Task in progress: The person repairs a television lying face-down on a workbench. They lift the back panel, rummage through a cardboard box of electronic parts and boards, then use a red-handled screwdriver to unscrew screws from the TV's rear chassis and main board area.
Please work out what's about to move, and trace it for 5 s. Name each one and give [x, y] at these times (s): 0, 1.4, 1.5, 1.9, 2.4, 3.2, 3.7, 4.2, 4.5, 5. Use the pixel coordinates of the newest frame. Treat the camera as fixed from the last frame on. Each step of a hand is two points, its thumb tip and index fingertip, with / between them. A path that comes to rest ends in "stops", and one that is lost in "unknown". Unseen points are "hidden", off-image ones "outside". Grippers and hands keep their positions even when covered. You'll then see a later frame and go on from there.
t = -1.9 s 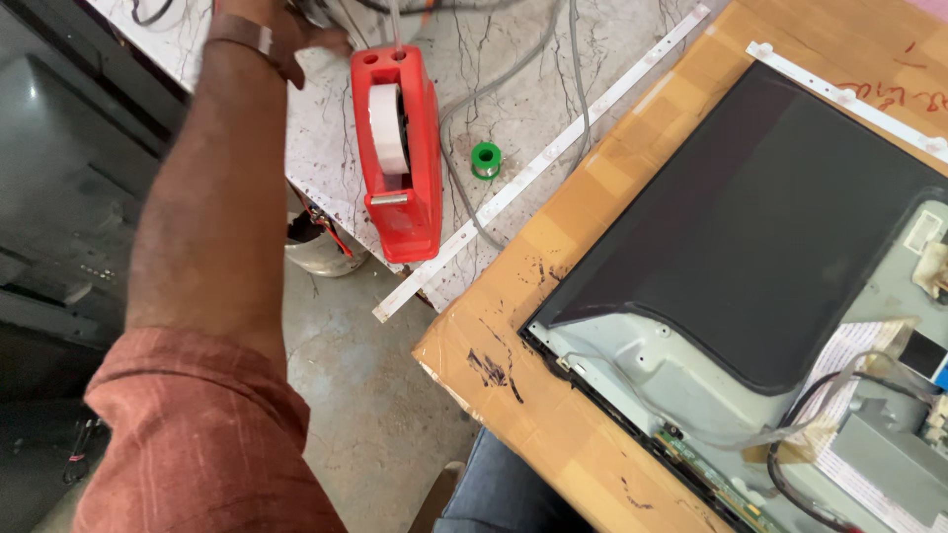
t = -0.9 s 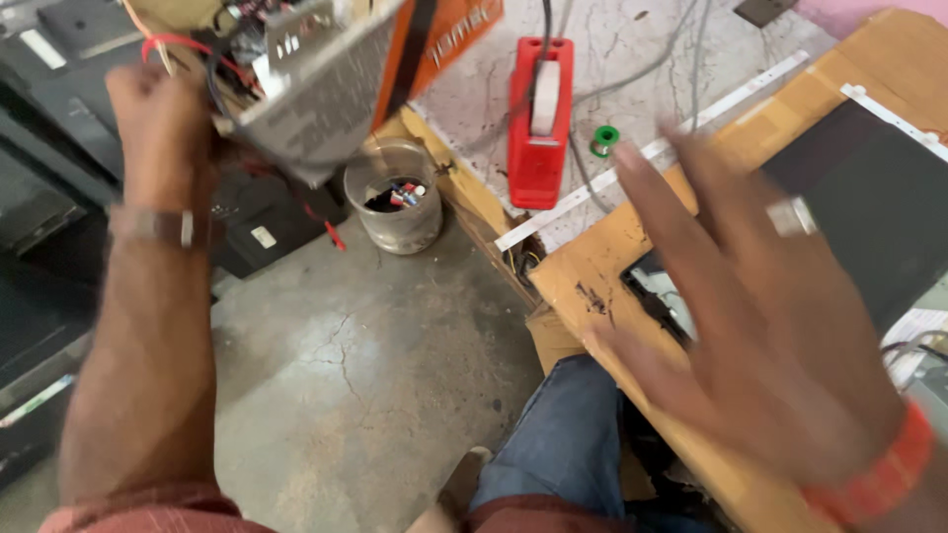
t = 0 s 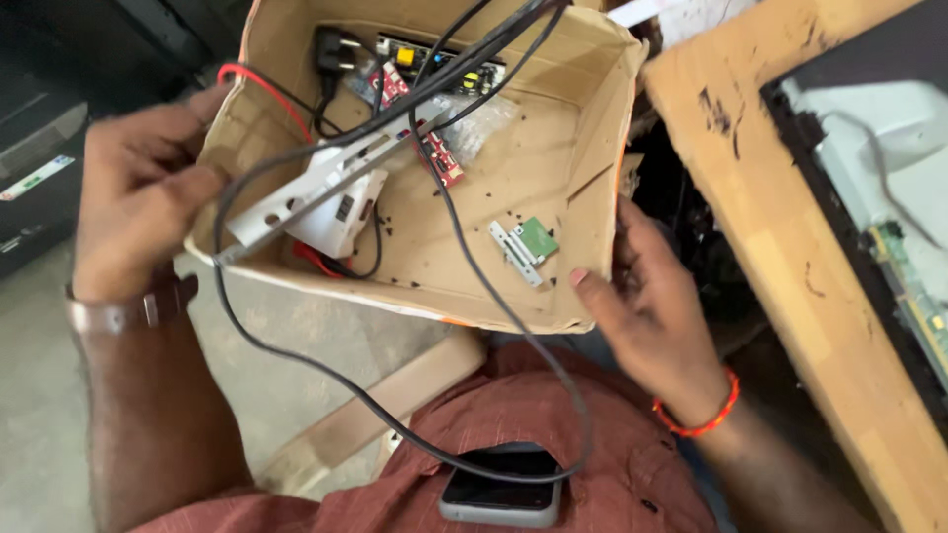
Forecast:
cardboard box of parts: [430, 163] [567, 299] [563, 298] [551, 304] [548, 316] [549, 307] [552, 300] stops
small green circuit board with metal bracket: [524, 247] [524, 247] [524, 247] [557, 355] [493, 344] stops
left hand: [220, 177]/[240, 136] [417, 281]/[436, 232] [417, 283]/[437, 233] [409, 295]/[425, 243] [411, 298]/[424, 248] [420, 294]/[435, 243] [421, 289]/[439, 238] [420, 294]/[435, 242] [420, 292]/[435, 238] [427, 287]/[440, 234]
right hand: [582, 277]/[605, 193] [592, 391]/[616, 388] [572, 386]/[599, 380] [572, 390]/[591, 381] [586, 348]/[575, 332] [607, 326]/[603, 315] [626, 278]/[639, 271] [601, 314]/[602, 305] [567, 329]/[576, 315] [605, 332]/[601, 320]

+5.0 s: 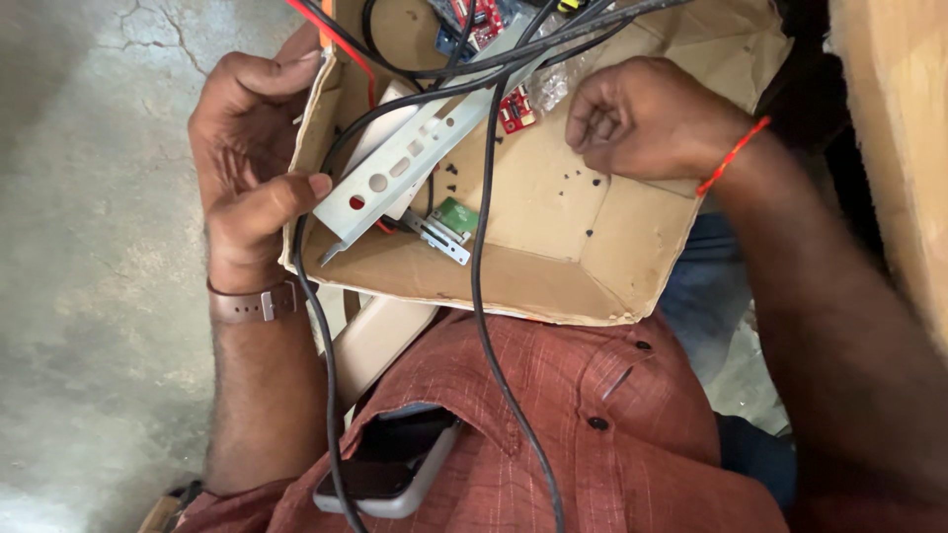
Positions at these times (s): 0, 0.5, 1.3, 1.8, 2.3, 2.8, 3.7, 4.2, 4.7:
cardboard box of parts: [524, 151] [525, 146] [528, 151] [527, 157] [524, 160] [507, 164] [466, 149] [481, 123] [490, 129]
clear bubble wrap piece: [554, 81] [554, 81] [554, 81] [554, 81] [554, 81] [554, 81] [554, 81] [490, 80] [500, 73]
left hand: [314, 182]/[300, 79] [316, 182]/[306, 85] [325, 185]/[314, 84] [322, 187]/[311, 87] [311, 182]/[298, 91] [287, 183]/[273, 84] [245, 188]/[230, 92] [275, 170]/[265, 87] [279, 171]/[271, 87]
right hand: [585, 164]/[577, 147] [588, 177]/[594, 164] [583, 184]/[573, 172] [578, 203]/[563, 192] [563, 211]/[561, 200] [557, 116]/[532, 113] [479, 156]/[469, 96] [508, 98]/[515, 91] [546, 197]/[541, 199]

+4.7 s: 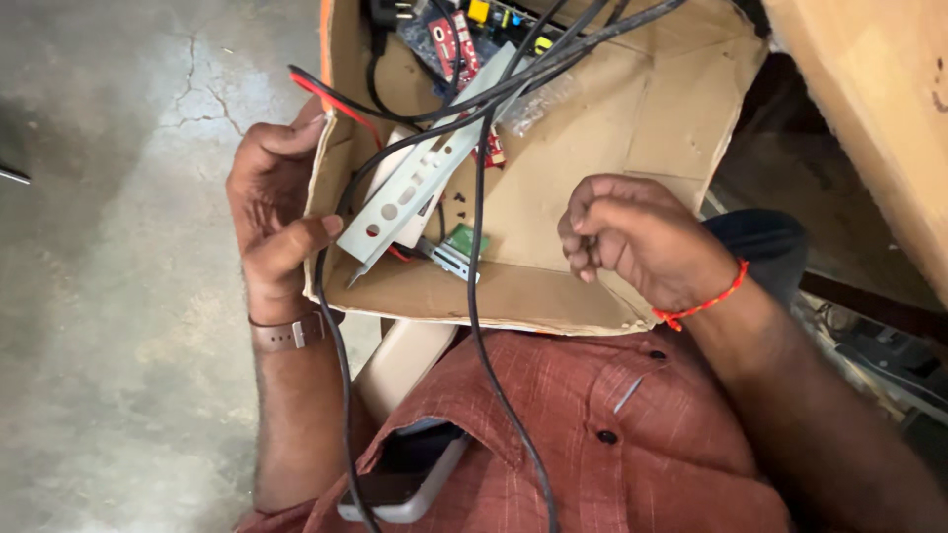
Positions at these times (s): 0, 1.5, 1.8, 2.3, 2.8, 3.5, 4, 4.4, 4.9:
cardboard box of parts: [526, 160] [498, 158] [500, 154] [508, 146] [517, 146] [524, 146] [519, 142] [520, 138] [527, 134]
small green circuit board with metal bracket: [461, 250] [461, 250] [461, 250] [461, 250] [461, 250] [458, 218] [535, 176] [547, 103] [547, 103]
clear bubble wrap piece: [530, 104] [492, 53] [486, 31] stops
left hand: [327, 224]/[315, 147] [282, 207]/[273, 132] [279, 206]/[267, 128] [287, 198]/[276, 122] [304, 197]/[289, 114] [311, 196]/[298, 119] [299, 194]/[293, 117] [309, 188]/[298, 115] [317, 183]/[308, 110]
right hand: [589, 221]/[584, 223] [517, 73]/[554, 89] [524, 116]/[513, 106] [468, 187]/[462, 191] [476, 198]/[476, 195] [475, 210]/[491, 215] [568, 184]/[574, 179] [482, 223]/[464, 224] [479, 224]/[467, 226]

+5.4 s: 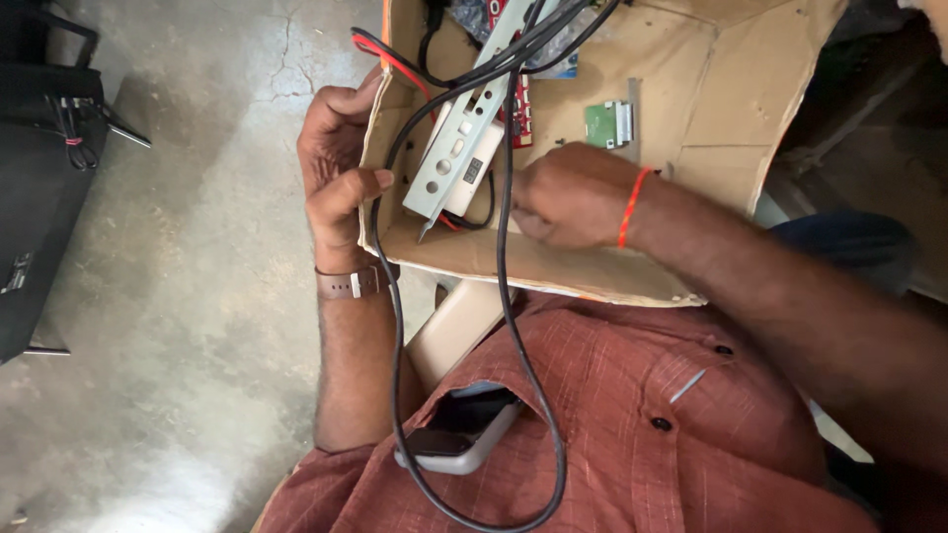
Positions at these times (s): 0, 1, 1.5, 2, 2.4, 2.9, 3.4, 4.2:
cardboard box of parts: [590, 136] [581, 125] [566, 133] [504, 120] [340, 84] outside hidden hidden
left hand: [374, 179]/[373, 106] [379, 177]/[375, 97] [358, 183]/[357, 106] [312, 169]/[311, 98] [173, 148]/[149, 93] outside outside outside
right hand: [525, 218]/[524, 201] [525, 226]/[515, 222] [602, 140]/[601, 162] [603, 113]/[594, 151] [657, 145]/[698, 187] [703, 169]/[720, 216] [733, 265]/[724, 308] outside

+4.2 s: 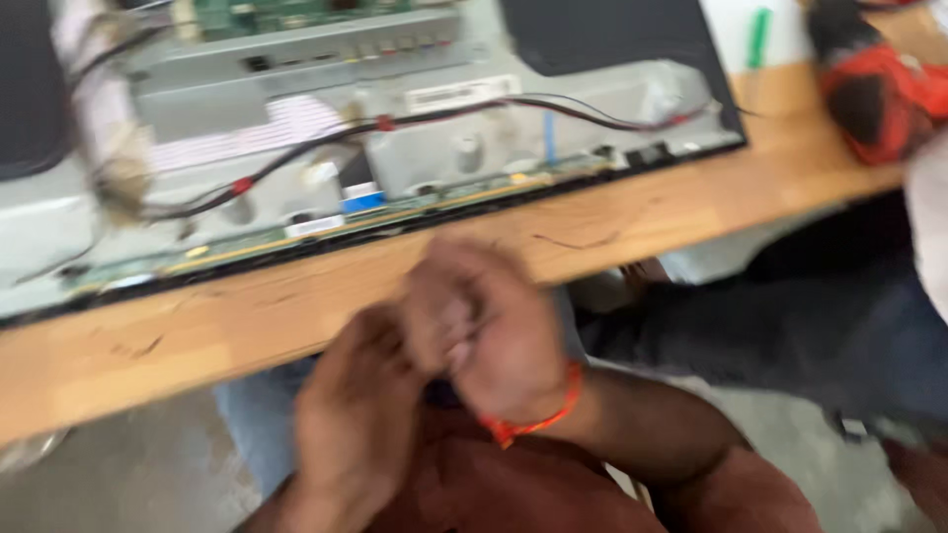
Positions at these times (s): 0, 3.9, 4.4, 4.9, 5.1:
red-handled screwdriver: hidden [836, 243] [748, 298] [720, 300] [722, 300]
right hand: [457, 238]/[475, 314] [836, 289]/[837, 264] [771, 346]/[774, 315] [748, 342]/[753, 316] [752, 338]/[757, 313]

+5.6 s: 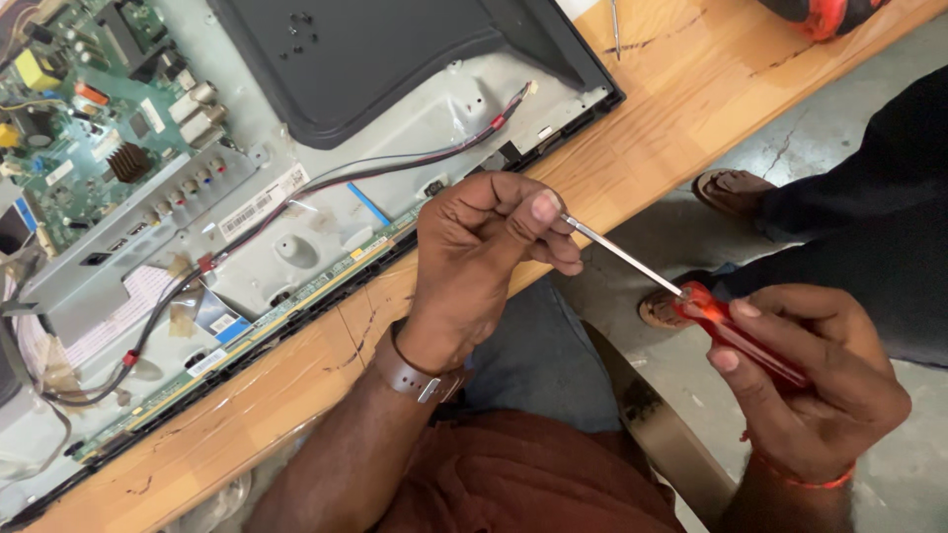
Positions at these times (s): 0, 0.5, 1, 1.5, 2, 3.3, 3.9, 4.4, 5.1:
red-handled screwdriver: [690, 301] [697, 293] [721, 238] [693, 228] [690, 224] [697, 214] [726, 224] [724, 241] [747, 237]
single small black screw: [560, 215] [573, 214] [624, 128] [602, 123] [605, 117] [621, 106] [627, 99] [632, 99] [641, 102]
left hand: [542, 199]/[555, 211] [557, 197]/[573, 203] [607, 213]/[602, 189] [550, 159]/[552, 144] [563, 158]/[563, 138] [585, 160]/[588, 128] [707, 251]/[728, 190] [719, 225]/[733, 194] [738, 226]/[778, 172]
right hand: [716, 341]/[748, 307] [726, 336]/[750, 298] [746, 284]/[757, 253] [708, 267]/[734, 244] [704, 268]/[730, 241] [729, 248]/[740, 214] [758, 265]/[789, 225] [813, 304]/[815, 255] [845, 304]/[809, 264]

